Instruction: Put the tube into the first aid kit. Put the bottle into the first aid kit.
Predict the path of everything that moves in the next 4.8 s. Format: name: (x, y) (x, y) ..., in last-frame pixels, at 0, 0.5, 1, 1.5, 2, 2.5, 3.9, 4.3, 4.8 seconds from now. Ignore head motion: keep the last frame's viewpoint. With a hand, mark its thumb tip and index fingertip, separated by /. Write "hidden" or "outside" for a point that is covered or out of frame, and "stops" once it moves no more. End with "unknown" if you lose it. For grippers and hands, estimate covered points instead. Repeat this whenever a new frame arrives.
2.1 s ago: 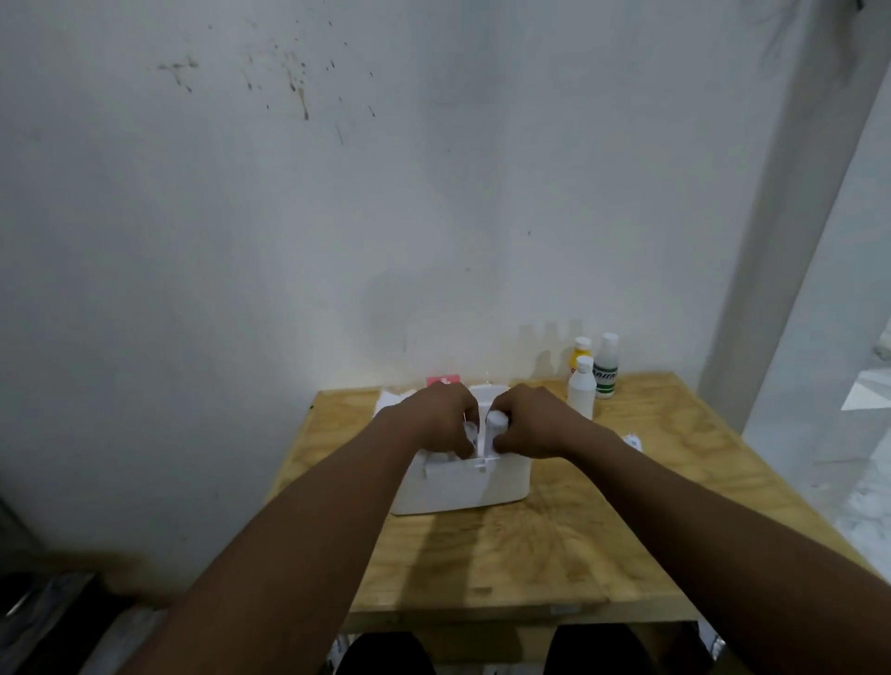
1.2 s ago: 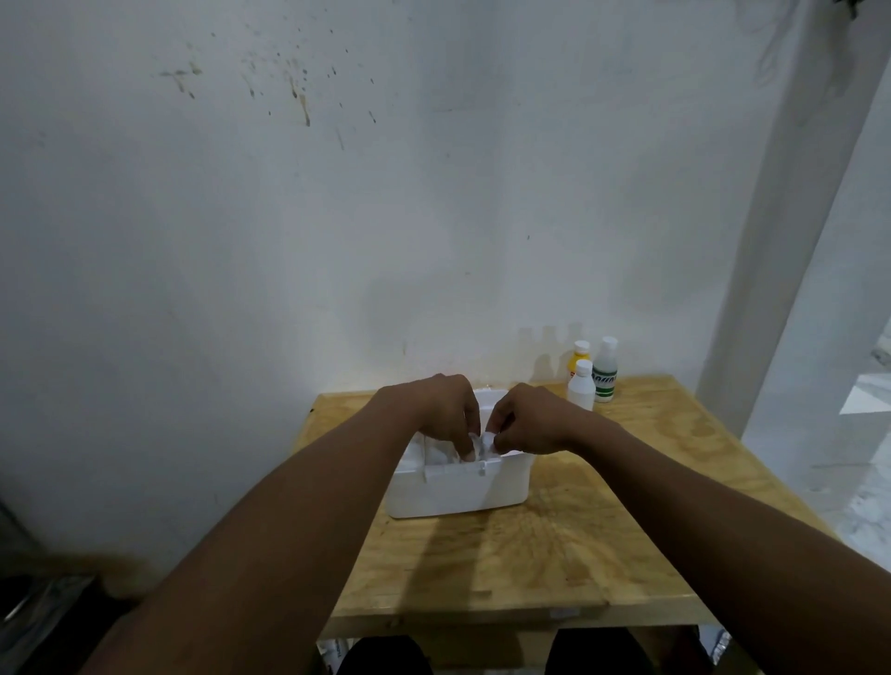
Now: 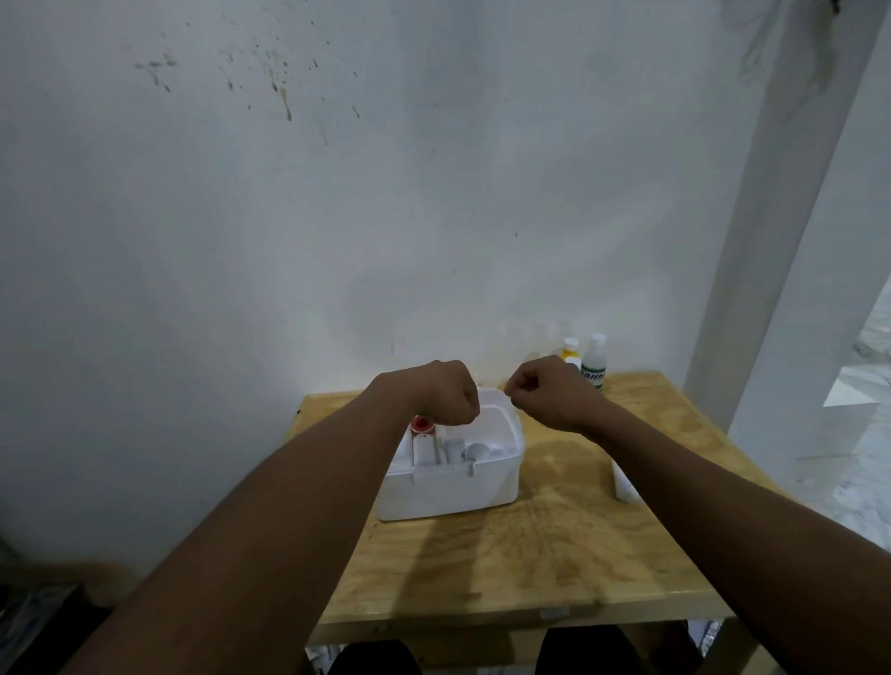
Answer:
white tube: (624, 483) (624, 483) (633, 428) (575, 359) (510, 428) (502, 445) hidden hidden hidden
plain white bottle: (574, 365) (574, 365) (587, 382) (507, 343) (470, 420) (469, 443) (468, 435) stops
yellow bottle with white cap: (569, 352) (569, 352) (569, 352) (569, 352) (569, 352) (569, 352) (569, 352) (574, 358) (580, 368)
left hand: (464, 409)/(472, 413) (549, 401)/(552, 360) (573, 379)/(571, 361) (503, 317)/(489, 308) (477, 402)/(467, 388) (473, 427)/(462, 422) (538, 366)/(535, 348) (567, 375)/(571, 340) (574, 353)/(572, 345)
right hand: (513, 390)/(508, 395) (603, 448)/(622, 424) (598, 422)/(606, 410) (543, 343)/(555, 334) (498, 432)/(498, 415) (495, 445)/(491, 433) (585, 354)/(590, 334) (592, 359)/(589, 331) (597, 355)/(597, 346)

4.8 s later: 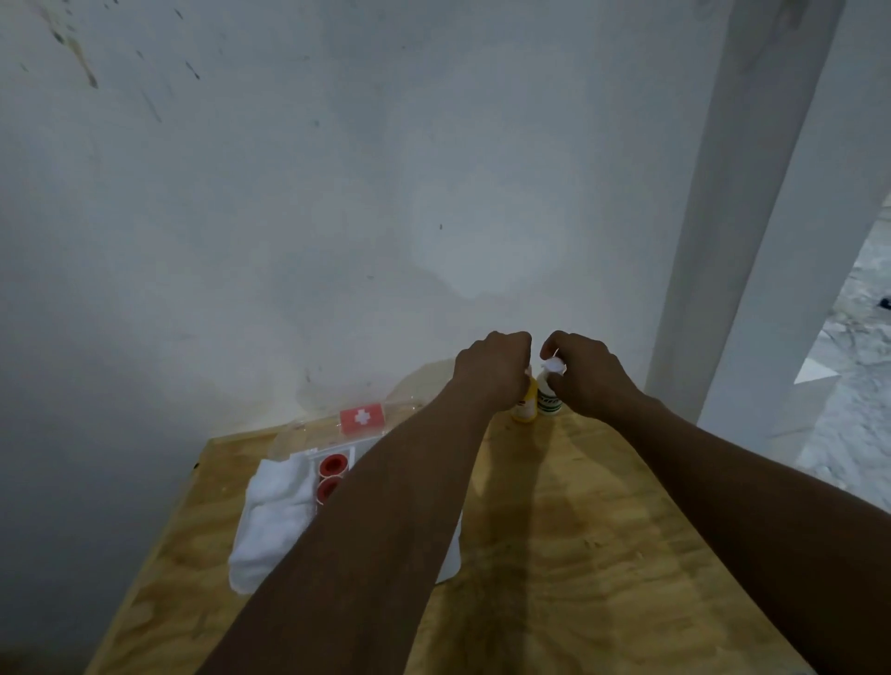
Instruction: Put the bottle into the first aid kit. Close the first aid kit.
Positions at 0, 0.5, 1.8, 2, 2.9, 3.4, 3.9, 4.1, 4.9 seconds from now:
white first aid kit with clear lid and red latch: (341, 532) (341, 532) (341, 532) (341, 532) (341, 532) (350, 561) (346, 563) (341, 567) (325, 588)
yellow bottle with white cap: (526, 397) (486, 380) (387, 457) (403, 468) stops
white bottle with green label: (550, 387) (542, 391) (427, 499) stops
left hand: (521, 369)/(518, 357) (483, 352)/(486, 324) (384, 430)/(391, 418) (393, 448)/(401, 436) (300, 410)/(273, 426) (280, 414)/(271, 451) (251, 394)/(266, 436) (233, 385)/(262, 429) (204, 398)/(247, 444)
right hand: (548, 368)/(547, 356) (541, 357)/(538, 342) (419, 487)/(411, 466) (419, 492)/(415, 468) (420, 399)/(437, 410) (402, 393)/(419, 407) (403, 378)/(414, 393) (411, 364)/(417, 384) (426, 379)/(425, 400)

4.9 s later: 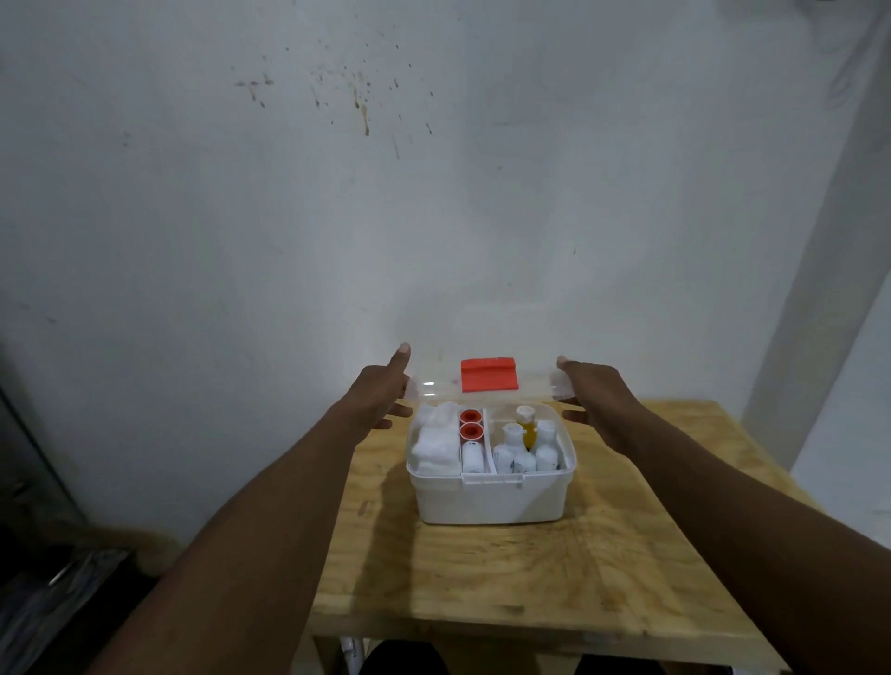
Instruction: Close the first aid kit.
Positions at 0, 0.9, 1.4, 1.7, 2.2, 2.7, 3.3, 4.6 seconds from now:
white first aid kit with clear lid and red latch: (491, 470) (489, 471) (490, 472) (490, 472) (490, 472) (491, 472) (493, 470) (548, 398)
left hand: (403, 344)/(415, 386) (445, 395)/(437, 384) (474, 413)/(447, 387) (459, 412)/(452, 392) (476, 487)/(454, 398) (464, 423)/(451, 397) (429, 410)/(416, 394) (496, 354)/(484, 346)
right hand: (558, 360)/(553, 377) (505, 409)/(517, 388) (489, 468)/(505, 389) (496, 489)/(503, 391) (496, 491)/(504, 391) (489, 460)/(505, 390) (539, 408)/(548, 385) (581, 355)/(591, 342)

